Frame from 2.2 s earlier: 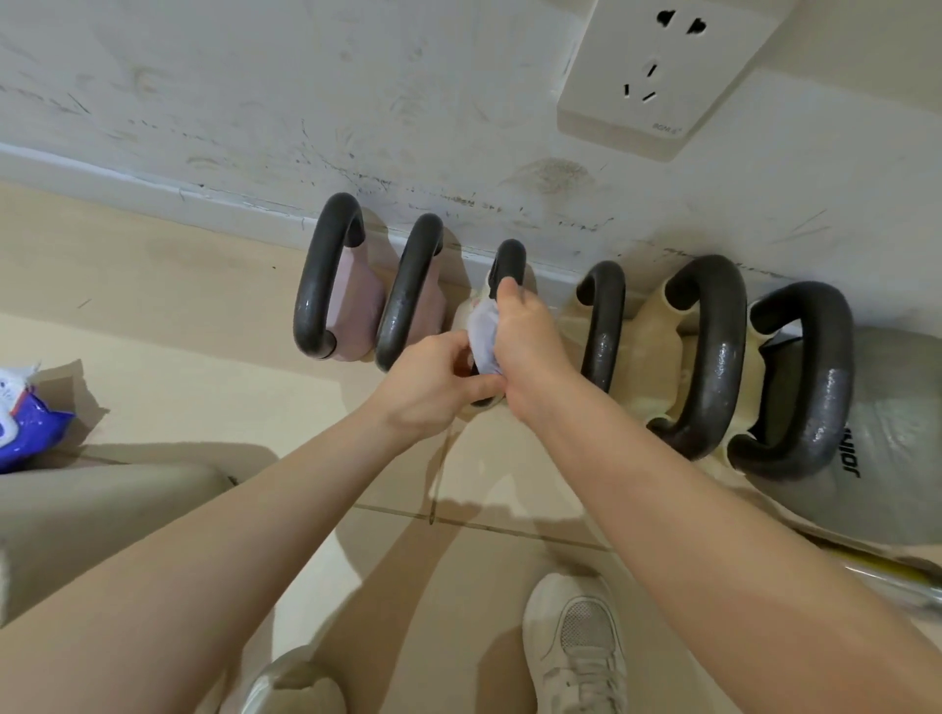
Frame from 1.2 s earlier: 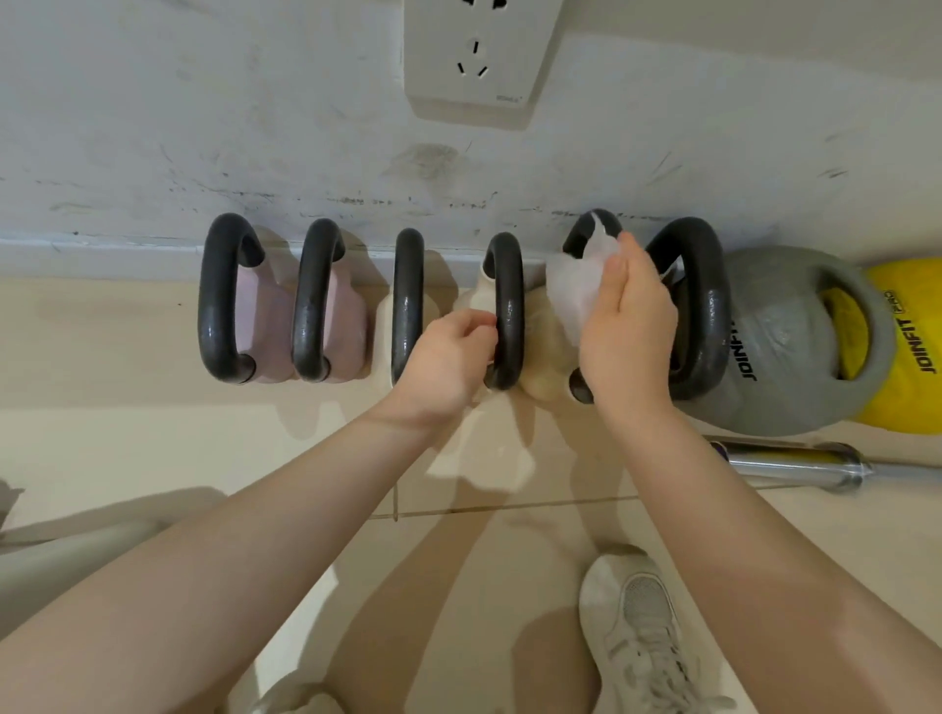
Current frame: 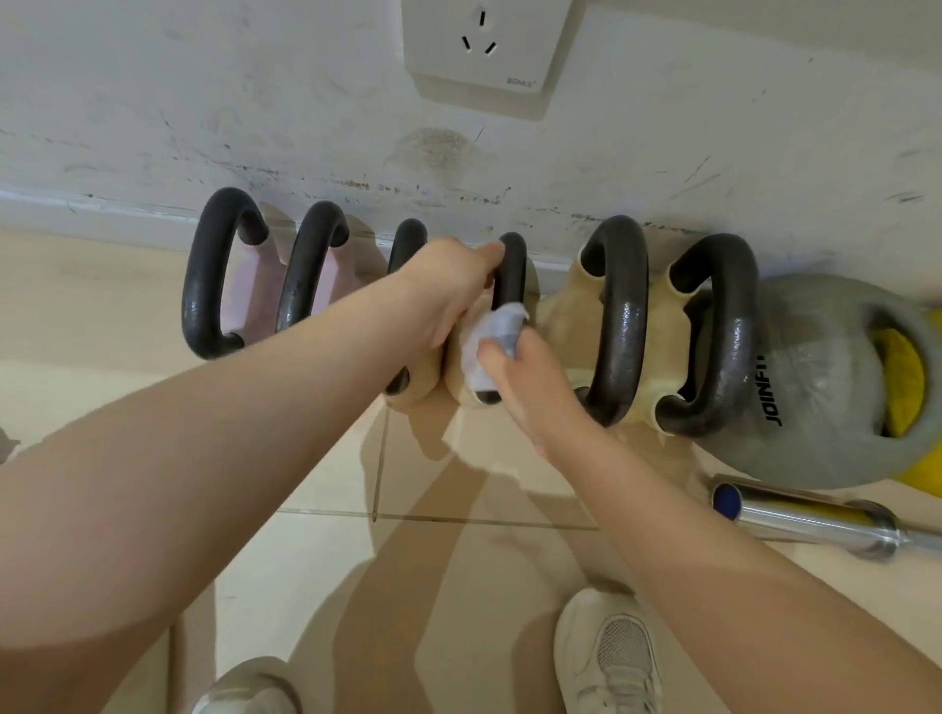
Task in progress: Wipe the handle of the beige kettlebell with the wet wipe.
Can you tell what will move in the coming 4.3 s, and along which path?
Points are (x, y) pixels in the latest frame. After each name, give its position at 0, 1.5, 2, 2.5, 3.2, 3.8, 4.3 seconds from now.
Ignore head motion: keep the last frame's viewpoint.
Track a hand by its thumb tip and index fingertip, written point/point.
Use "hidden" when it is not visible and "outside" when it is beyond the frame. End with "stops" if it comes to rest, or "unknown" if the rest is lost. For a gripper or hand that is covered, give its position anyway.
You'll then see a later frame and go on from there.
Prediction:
white wet wipe: (496, 339) (502, 367) (556, 278) (486, 288) (481, 287) (476, 285) (503, 256)
small beige kettlebell: (496, 324) (496, 324) (496, 324) (496, 324) (498, 338) (489, 347) (490, 347)
left hand: (503, 246)/(501, 280) (465, 278)/(481, 279) (464, 333)/(495, 330) (477, 358)/(489, 338) (530, 332)/(517, 345) (511, 371)/(502, 381) (508, 372)/(503, 379)
right hand: (480, 345)/(475, 349) (489, 353)/(511, 293) (542, 262)/(567, 240) (495, 340)/(485, 294) (478, 249)/(502, 280) (450, 251)/(497, 297) (513, 231)/(487, 257)

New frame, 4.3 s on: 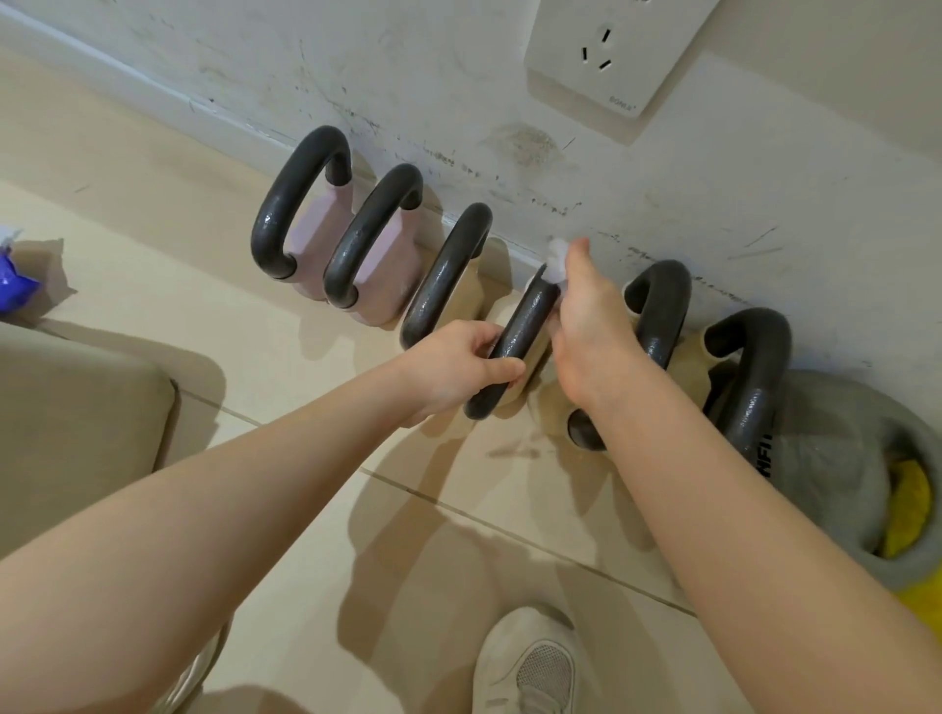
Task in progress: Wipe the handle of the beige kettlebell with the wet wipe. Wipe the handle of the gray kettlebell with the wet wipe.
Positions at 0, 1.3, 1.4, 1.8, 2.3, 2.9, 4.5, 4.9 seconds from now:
white wet wipe: (555, 261) (539, 315) (537, 308) (525, 333) (510, 369) (497, 374) (626, 377) (638, 363)
small beige kettlebell: (515, 342) (535, 320) stops
left hand: (525, 366)/(518, 371) (495, 320)/(516, 309) (500, 308)/(521, 306) (497, 297)/(516, 325) (507, 290)/(523, 321) (499, 307)/(502, 360) (649, 343)/(640, 334) (651, 322)/(641, 342)
right hand: (572, 239)/(540, 259) (531, 326)/(511, 330) (547, 300)/(533, 287) (512, 300)/(512, 318) (486, 346)/(500, 347) (474, 397)/(465, 387) (649, 358)/(621, 348) (653, 283)/(664, 290)

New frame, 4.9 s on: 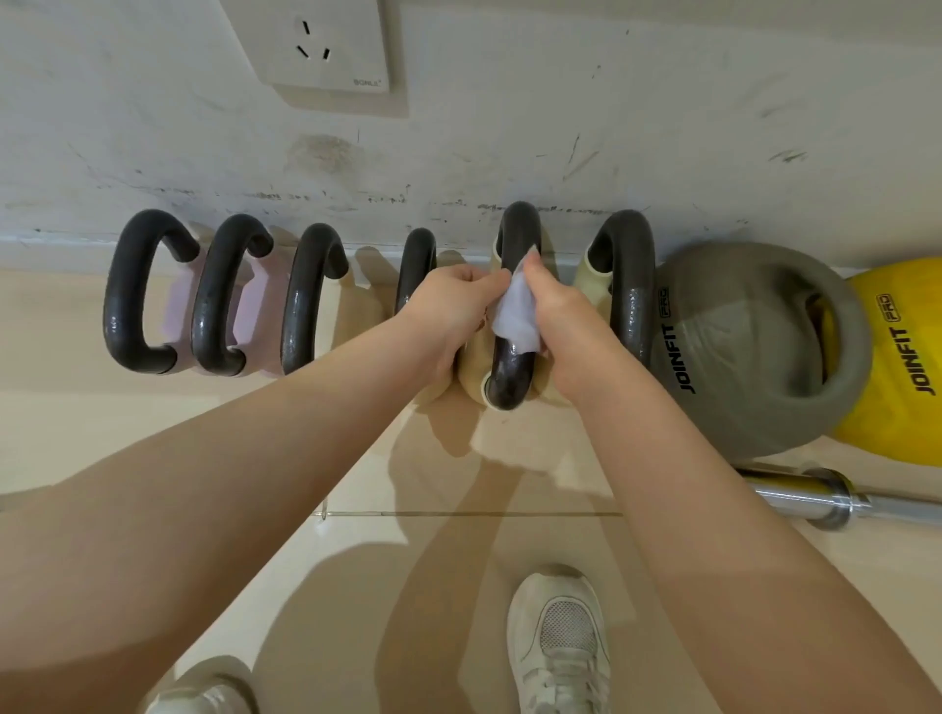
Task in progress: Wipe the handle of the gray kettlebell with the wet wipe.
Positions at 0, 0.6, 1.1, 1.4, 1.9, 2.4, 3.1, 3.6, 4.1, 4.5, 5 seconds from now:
white wet wipe: (517, 312) (515, 300) (513, 400) (514, 381) (506, 298) hidden hidden (498, 363) (499, 261) (514, 236) (515, 208)
left hand: (509, 270)/(514, 291) (501, 284)/(510, 296) (501, 341)/(509, 355) (491, 321)/(511, 357) (435, 247)/(479, 292) (427, 231)/(436, 229) (418, 245)/(453, 285) (425, 271)/(456, 313) (404, 264)/(448, 292) (447, 264)/(479, 289) (535, 300)/(532, 302)
right hand: (492, 234)/(511, 235) (497, 274)/(487, 293) (462, 398)/(487, 351) (477, 379)/(487, 346) (487, 316)/(492, 249) (490, 300)/(502, 288) (466, 405)/(520, 375) (492, 430)/(481, 388) (465, 331)/(486, 333) (488, 292)/(492, 308) (509, 248)/(485, 231)

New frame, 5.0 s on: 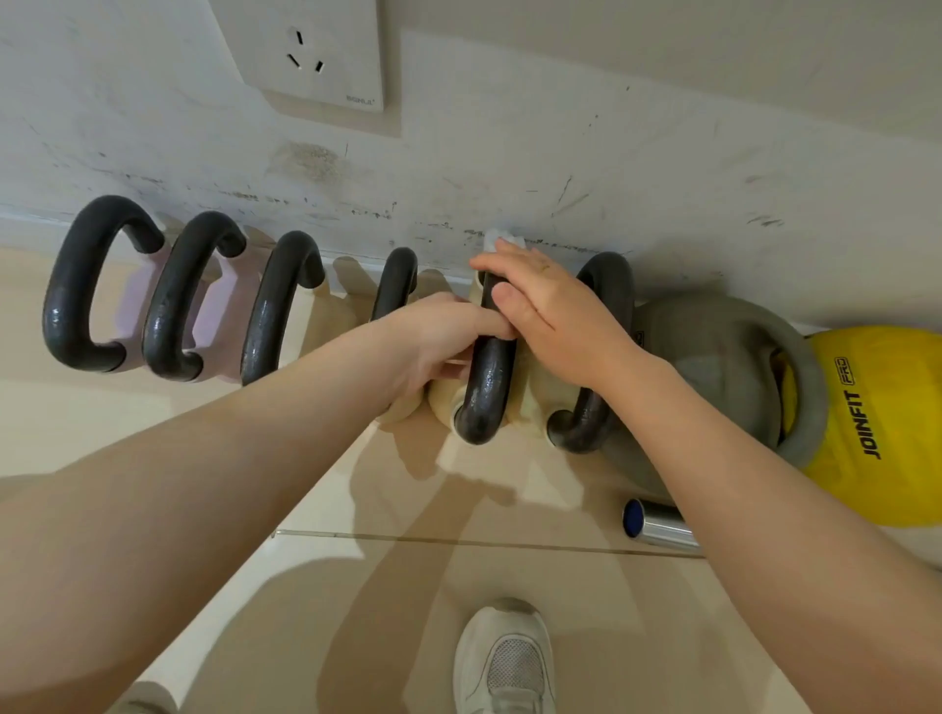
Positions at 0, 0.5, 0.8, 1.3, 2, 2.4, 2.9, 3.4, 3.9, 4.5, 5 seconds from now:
white wet wipe: (502, 241) (480, 261) (468, 273) (495, 297) (501, 301) (472, 382) (440, 414) (559, 371) (732, 368) (633, 323) (632, 290)
large beige kettlebell: (486, 356) (475, 368) (470, 370) (471, 365) (487, 343) stops
left hand: (514, 336)/(510, 336) (496, 369)/(500, 367) (486, 386)/(494, 375) (488, 372)/(502, 363) (474, 370)/(492, 336) (429, 324)/(447, 324) (393, 317)/(422, 319) (520, 345)/(540, 349) (621, 296)/(617, 303) (619, 322)/(606, 321) (602, 317)/(605, 324)
right hand: (492, 282)/(470, 260) (420, 257)/(459, 305) (481, 193)/(444, 259) (522, 253)/(487, 237) (457, 381)/(463, 320) (480, 445)/(441, 417) (473, 465)/(452, 445) (583, 327)/(586, 303) (734, 364)/(744, 356) (664, 304)/(623, 322) (622, 296)/(590, 319)

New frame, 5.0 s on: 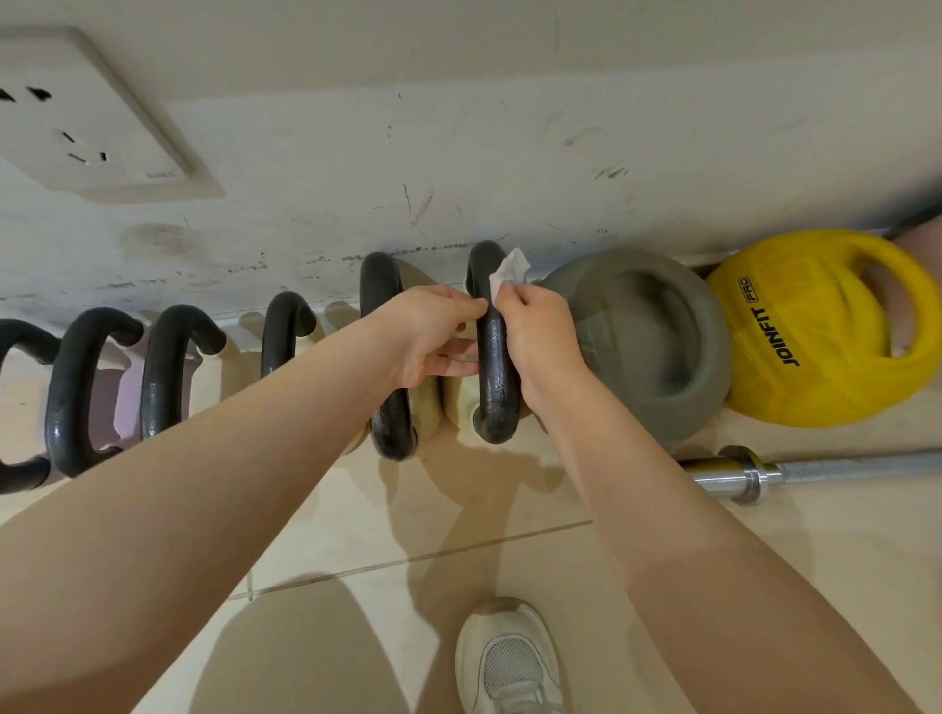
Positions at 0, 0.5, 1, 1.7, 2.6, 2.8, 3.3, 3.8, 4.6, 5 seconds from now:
white wet wipe: (509, 272) (514, 369) (506, 422) (477, 359) (476, 432) (476, 447) (484, 330) (482, 296) (484, 306) (485, 311)
left hand: (486, 307)/(490, 312) (488, 303)/(489, 312) (485, 332)/(485, 315) (442, 310)/(458, 305) (451, 447)/(461, 422) (464, 456)/(457, 417) (528, 389)/(502, 400) (521, 422)/(510, 433) (515, 435)/(509, 433) (521, 402)/(513, 403)
right hand: (499, 281)/(481, 310) (500, 385)/(497, 409) (491, 440)/(485, 414) (475, 375)/(477, 357) (510, 456)/(487, 423) (502, 422)/(493, 410) (494, 318)/(468, 322) (494, 281)/(467, 292) (509, 279)/(486, 300) (504, 281)/(481, 304)

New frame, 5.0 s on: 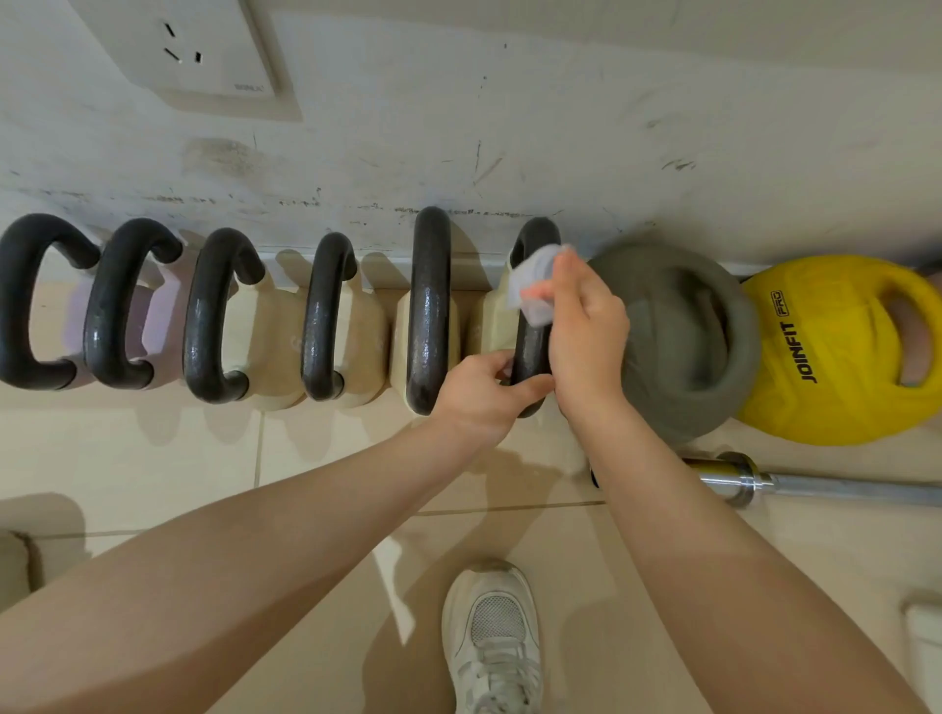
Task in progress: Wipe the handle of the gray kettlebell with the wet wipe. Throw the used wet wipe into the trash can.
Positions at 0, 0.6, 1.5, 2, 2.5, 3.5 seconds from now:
white wet wipe: (534, 281) (523, 359) (556, 427) (496, 450) outside hidden
left hand: (556, 375)/(544, 375) (523, 425)/(529, 359) (412, 463)/(428, 436) (452, 450)/(465, 462) outside outside
right hand: (561, 254)/(530, 274) (533, 332)/(524, 349) (558, 432)/(545, 410) (481, 450)/(493, 430) outside/(941, 579) outside

